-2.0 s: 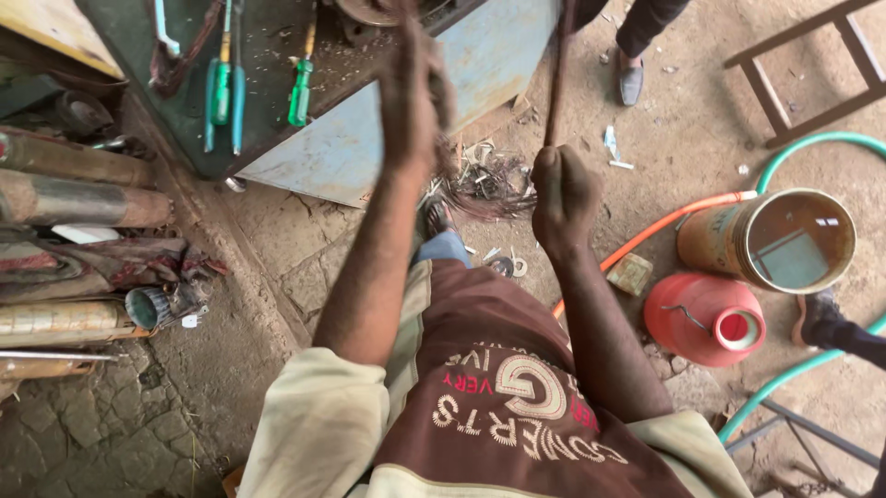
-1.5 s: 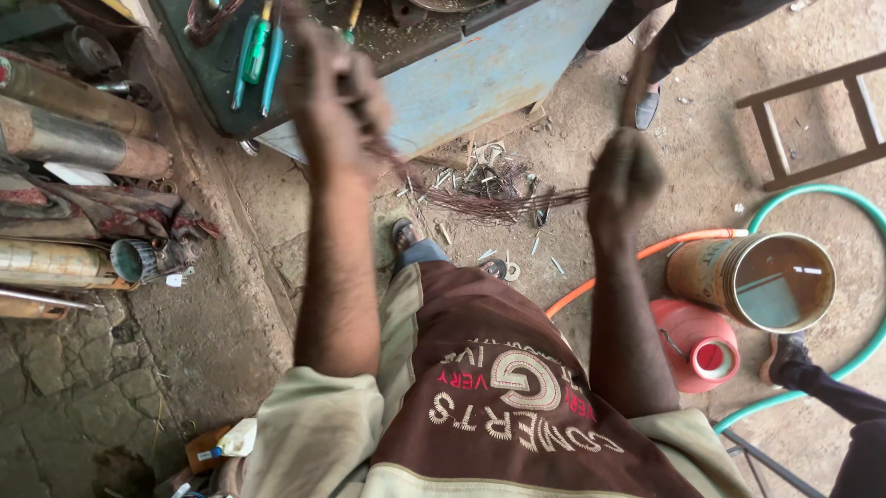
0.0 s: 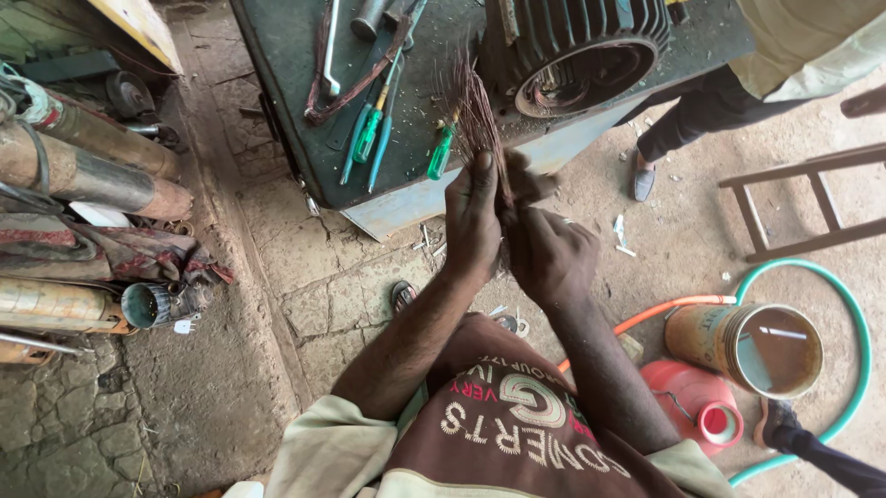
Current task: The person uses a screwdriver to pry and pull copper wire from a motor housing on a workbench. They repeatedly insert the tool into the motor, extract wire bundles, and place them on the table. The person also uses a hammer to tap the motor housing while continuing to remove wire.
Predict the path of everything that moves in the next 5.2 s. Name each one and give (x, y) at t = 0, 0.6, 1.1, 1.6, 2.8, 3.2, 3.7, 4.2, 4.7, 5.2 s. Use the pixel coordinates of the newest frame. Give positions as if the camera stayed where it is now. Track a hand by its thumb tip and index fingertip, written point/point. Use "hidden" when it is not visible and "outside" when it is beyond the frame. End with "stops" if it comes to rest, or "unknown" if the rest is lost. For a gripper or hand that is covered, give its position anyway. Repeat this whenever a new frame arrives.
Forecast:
bundle of copper wire: (491, 159) (403, 175) (502, 247) (562, 238) (561, 209) (559, 225) (701, 251) (628, 242) (553, 231) (587, 226)
left hand: (480, 158)/(518, 167) (376, 158)/(404, 179) (469, 220)/(474, 251) (523, 226)/(512, 260) (537, 254)/(545, 235) (515, 238)/(535, 223) (458, 220)/(474, 215) (560, 277)/(558, 233) (582, 274)/(581, 247) (601, 267)/(605, 242)
right hand: (512, 211)/(521, 219) (544, 323)/(497, 288) (616, 237)/(585, 205) (579, 256)/(570, 251) (523, 252)/(532, 202) (517, 257)/(531, 223) (675, 246)/(667, 237) (603, 256)/(597, 268) (553, 277)/(567, 246) (564, 262)/(573, 252)

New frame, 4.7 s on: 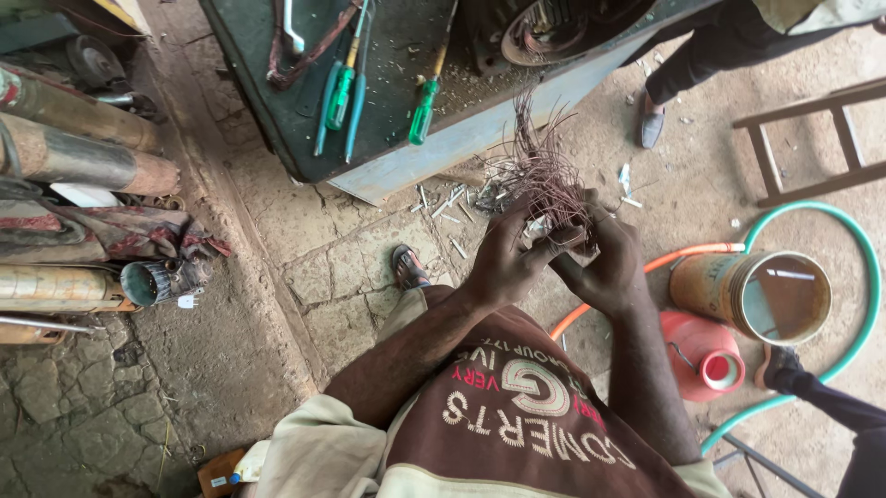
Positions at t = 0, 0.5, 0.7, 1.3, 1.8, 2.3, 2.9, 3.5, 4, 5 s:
bundle of copper wire: (550, 191) (586, 183) (619, 187) (688, 162) (516, 180) stops
left hand: (579, 239)/(578, 209) (600, 230)/(605, 202) (632, 230)/(627, 196) (522, 175)/(505, 138) (431, 193)/(421, 175) (457, 173)/(444, 151) (419, 76)/(409, 46) outside outside outside
right hand: (548, 242)/(562, 208) (560, 225)/(570, 213) (580, 223)/(590, 214) (627, 197)/(648, 188) (596, 335)/(604, 337) (588, 286)/(593, 270) (562, 19)/(562, 5) (604, 32)/(604, 23) (574, 14)/outside (640, 114)/(646, 106)

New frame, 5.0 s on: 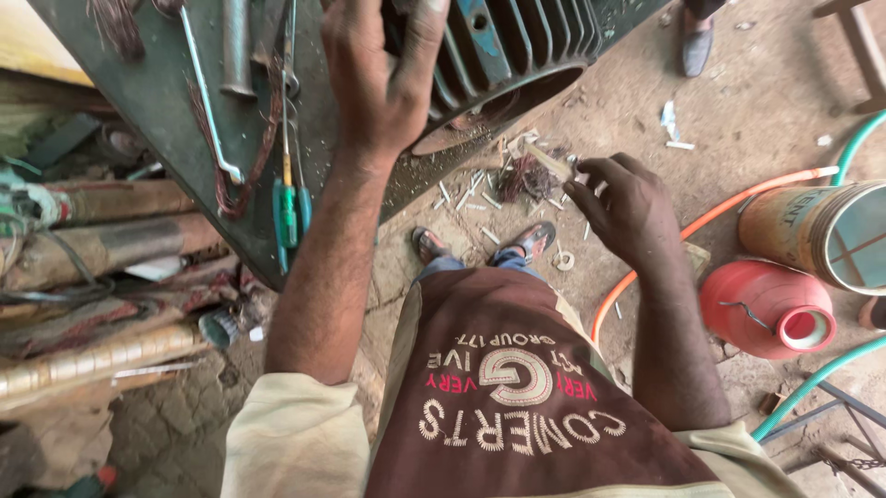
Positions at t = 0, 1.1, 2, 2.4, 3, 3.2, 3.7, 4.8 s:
left hand: (433, 10)/outside (393, 5)/outside (416, 27)/outside (414, 30)/outside (413, 35)/(419, 3) (414, 39)/(418, 5) (405, 29)/outside (424, 49)/(425, 16)
right hand: (564, 189)/(575, 170) (456, 164)/(465, 147) (452, 172)/(462, 133) (467, 140)/(478, 126) (465, 137)/(471, 131) (468, 134)/(481, 129) (491, 205)/(499, 211) (457, 197)/(479, 149)

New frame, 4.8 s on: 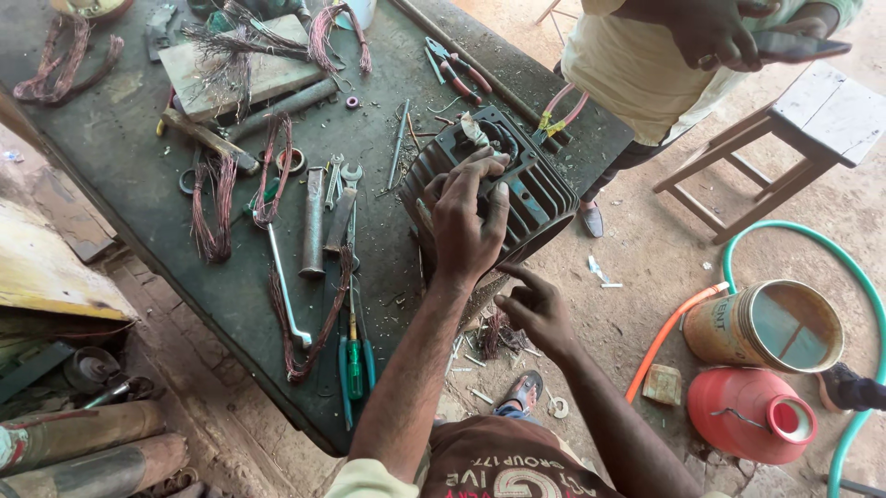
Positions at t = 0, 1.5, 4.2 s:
left hand: (500, 183)/(500, 166) (471, 163)/(439, 126) unknown
right hand: (496, 300)/(501, 264) (538, 262)/(529, 243) (473, 252)/(500, 194)

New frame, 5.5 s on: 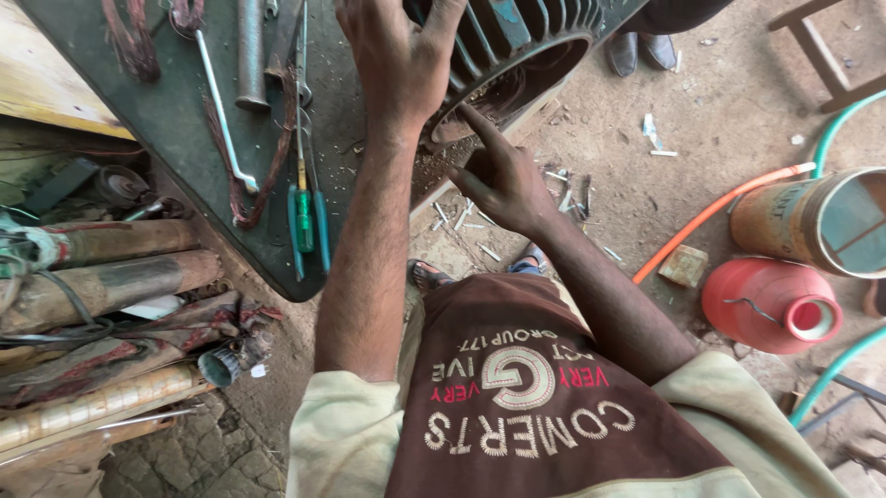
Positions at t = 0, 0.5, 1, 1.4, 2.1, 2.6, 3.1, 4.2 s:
green-handled screwdriver: (302, 190) (302, 190) (302, 190) (302, 190) (305, 189) (288, 248) (215, 288) (535, 360)
flat dark metal chisel: (284, 37) (284, 37) (284, 37) (284, 37) (284, 37) (284, 37) (304, 15) (631, 323)
right hand: (456, 174)/(471, 104) (557, 148)/(554, 157) (574, 168)/(576, 165) (531, 226)/(529, 213) (428, 258)/(429, 238) (278, 41)/(257, 27) (300, 0)/outside (653, 322)/(637, 317)

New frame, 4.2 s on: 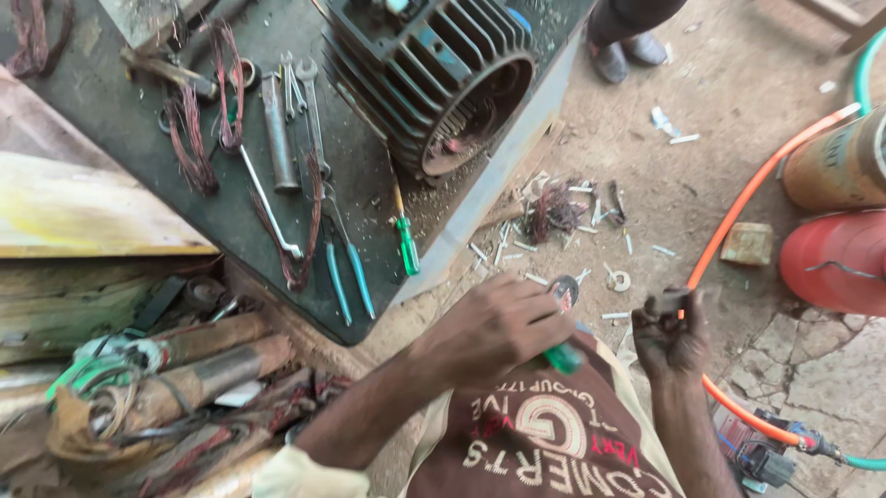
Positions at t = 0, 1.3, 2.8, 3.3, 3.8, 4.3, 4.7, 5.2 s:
green-handled screwdriver: (547, 346) (527, 195) (549, 192) (539, 204) (536, 209) (525, 207) (519, 229) (532, 194)
flat dark metal chisel: (678, 302) (681, 278) (604, 253) (641, 265) (593, 281) (649, 325) (580, 277) (639, 257)
left hand: (568, 363)/(559, 335) (592, 217)/(566, 223) (596, 215)/(591, 215) (574, 234)/(568, 228) (575, 240)/(566, 237) (554, 241)/(544, 237) (541, 252)/(541, 239) (571, 236)/(556, 223)
right hand: (701, 294)/(683, 294) (698, 272)/(677, 271) (594, 262)/(603, 251) (614, 263)/(633, 258) (583, 279)/(598, 276) (590, 287)/(589, 292) (570, 270)/(585, 259) (619, 263)/(633, 244)

